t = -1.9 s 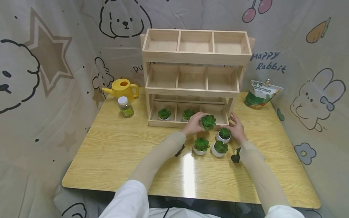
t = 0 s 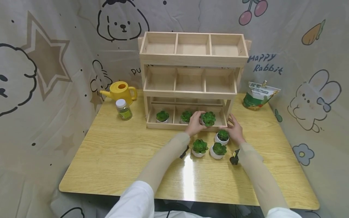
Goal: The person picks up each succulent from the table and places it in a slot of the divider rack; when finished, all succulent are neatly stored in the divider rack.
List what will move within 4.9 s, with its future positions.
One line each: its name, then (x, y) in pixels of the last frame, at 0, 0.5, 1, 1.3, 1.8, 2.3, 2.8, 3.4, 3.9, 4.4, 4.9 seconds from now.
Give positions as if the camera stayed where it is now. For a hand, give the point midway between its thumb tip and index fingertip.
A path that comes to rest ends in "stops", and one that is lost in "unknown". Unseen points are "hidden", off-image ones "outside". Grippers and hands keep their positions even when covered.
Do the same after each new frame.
green succulent in white pot: (208, 119) (209, 118) (210, 118) (210, 118) (211, 118) (211, 119) (213, 118) stops

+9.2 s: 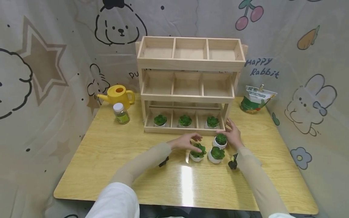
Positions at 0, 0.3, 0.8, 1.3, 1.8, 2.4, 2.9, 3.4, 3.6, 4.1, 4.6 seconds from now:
green succulent in white pot: (198, 152) (198, 152) (197, 152) (198, 152) (193, 149) (185, 143) (178, 130) (173, 114) (168, 105) (157, 89) (156, 82)
left hand: (201, 143) (198, 149) (196, 152) (197, 153) (192, 150) (183, 142) (177, 131) (171, 114) (167, 107) (157, 92) (156, 85)

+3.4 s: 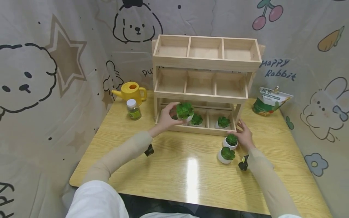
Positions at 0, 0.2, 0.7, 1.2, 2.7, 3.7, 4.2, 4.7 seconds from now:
green succulent in white pot: (185, 112) (180, 103) (170, 87) (169, 80) (171, 83) stops
left hand: (183, 112) (179, 105) (171, 90) (169, 83) stops

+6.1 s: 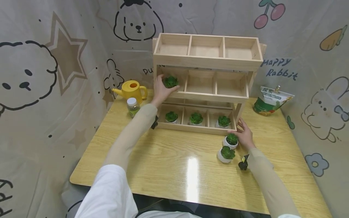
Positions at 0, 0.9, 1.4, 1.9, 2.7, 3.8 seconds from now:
green succulent in white pot: (227, 154) (227, 154) (227, 154) (227, 154) (227, 154) (219, 150)
left hand: (171, 81) (193, 100) (212, 127) (217, 145) (224, 154) (218, 150)

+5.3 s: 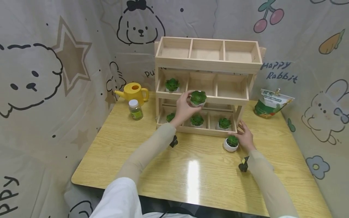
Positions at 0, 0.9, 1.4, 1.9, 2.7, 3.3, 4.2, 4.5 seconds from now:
green succulent in white pot: (198, 99) (202, 85) (202, 85) stops
left hand: (198, 99) (201, 87) stops

